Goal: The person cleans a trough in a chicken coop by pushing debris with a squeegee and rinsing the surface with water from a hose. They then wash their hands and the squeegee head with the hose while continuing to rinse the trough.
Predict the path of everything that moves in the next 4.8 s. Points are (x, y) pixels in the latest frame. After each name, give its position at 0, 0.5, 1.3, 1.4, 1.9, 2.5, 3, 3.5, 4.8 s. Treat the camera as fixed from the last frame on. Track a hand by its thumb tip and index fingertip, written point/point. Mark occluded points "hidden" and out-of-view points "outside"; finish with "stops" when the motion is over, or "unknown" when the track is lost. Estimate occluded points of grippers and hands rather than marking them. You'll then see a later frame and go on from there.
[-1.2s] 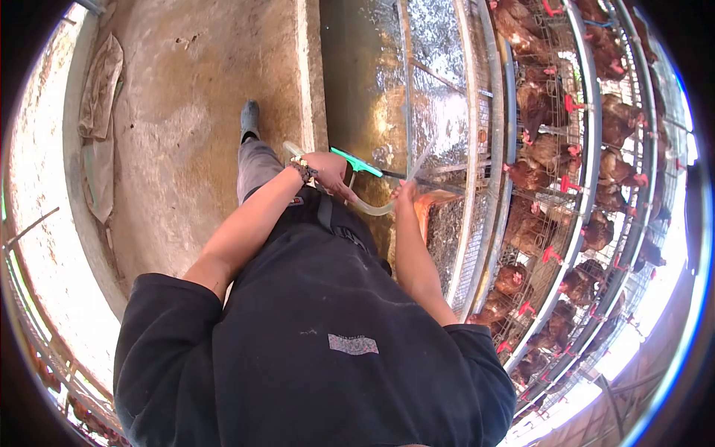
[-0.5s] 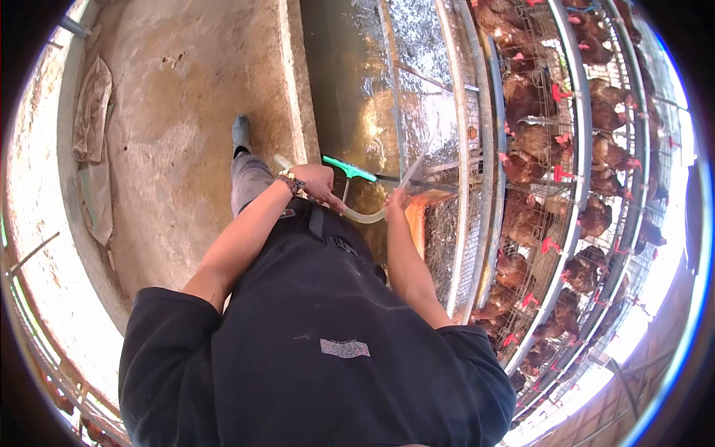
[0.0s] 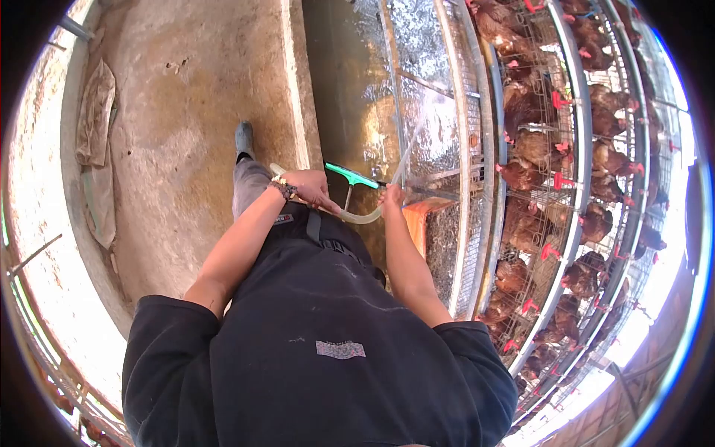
translucent water hose: (359, 219) (350, 220) (331, 211) (330, 209) (325, 205) (325, 205) (327, 208) (329, 209) (334, 211)
left hand: (339, 212)/(313, 207) (337, 210)/(314, 203) (318, 208)/(289, 209) (316, 207)/(288, 209) (313, 205)/(283, 207) (315, 207)/(287, 210) (318, 209)/(289, 212) stops
right hand: (392, 184)/(388, 185) (379, 189)/(376, 191) (370, 157)/(364, 161) (368, 153)/(361, 156) (368, 150)/(367, 148) (364, 144)/(367, 141) (365, 147)/(364, 145) (367, 146)/(367, 144) (369, 159)/(364, 159)

